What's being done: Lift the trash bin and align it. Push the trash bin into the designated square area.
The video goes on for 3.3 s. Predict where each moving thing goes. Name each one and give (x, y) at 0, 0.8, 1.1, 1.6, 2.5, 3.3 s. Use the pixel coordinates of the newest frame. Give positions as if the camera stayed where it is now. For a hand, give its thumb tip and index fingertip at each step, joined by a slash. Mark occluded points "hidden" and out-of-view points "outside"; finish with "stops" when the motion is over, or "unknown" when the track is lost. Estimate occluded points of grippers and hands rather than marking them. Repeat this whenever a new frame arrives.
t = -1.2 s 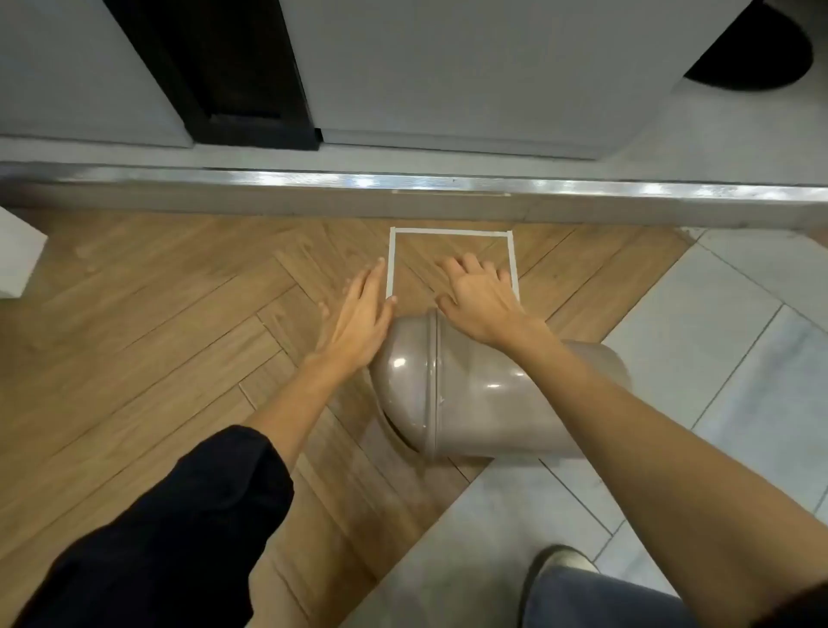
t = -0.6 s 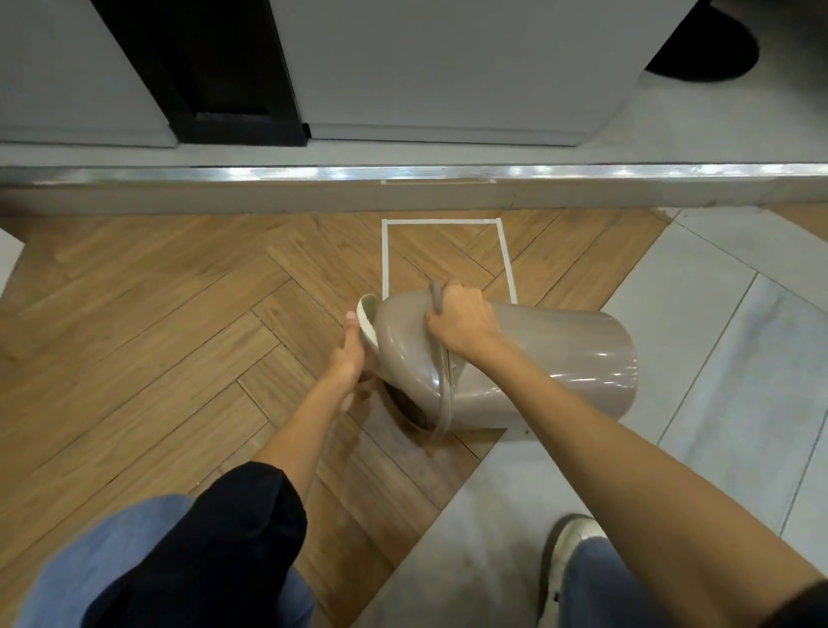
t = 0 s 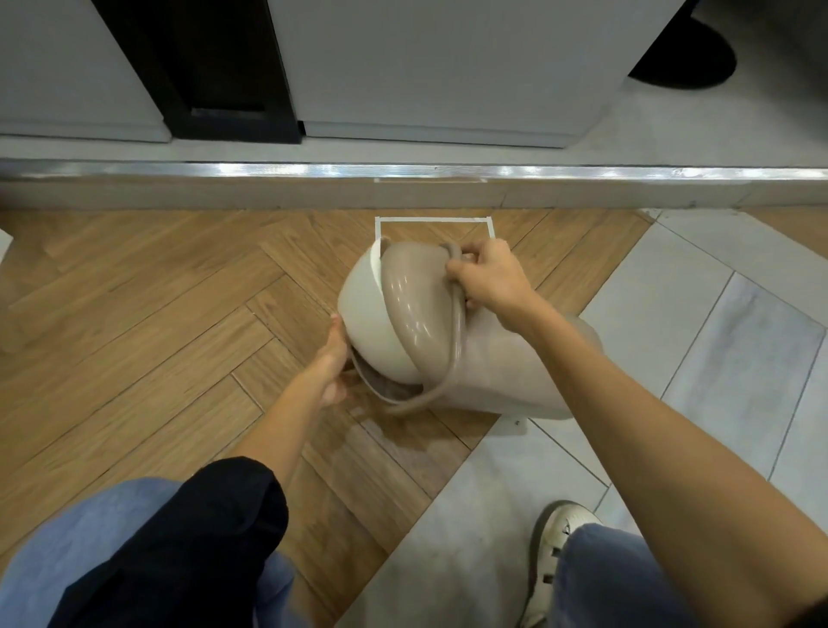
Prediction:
beige trash bin with white swing lid: (459, 339) (474, 311) (474, 311) (471, 261) (460, 184) (457, 168)
left hand: (334, 308)/(369, 343) (395, 240)/(396, 279) (385, 283)/(378, 273) (383, 245)/(384, 226) (383, 148)/(398, 154) (394, 115)/(398, 132)
right hand: (453, 268)/(448, 261) (558, 277)/(537, 279) (577, 252)/(542, 268) (570, 205)/(531, 224) (524, 111)/(506, 149) (517, 93)/(503, 115)

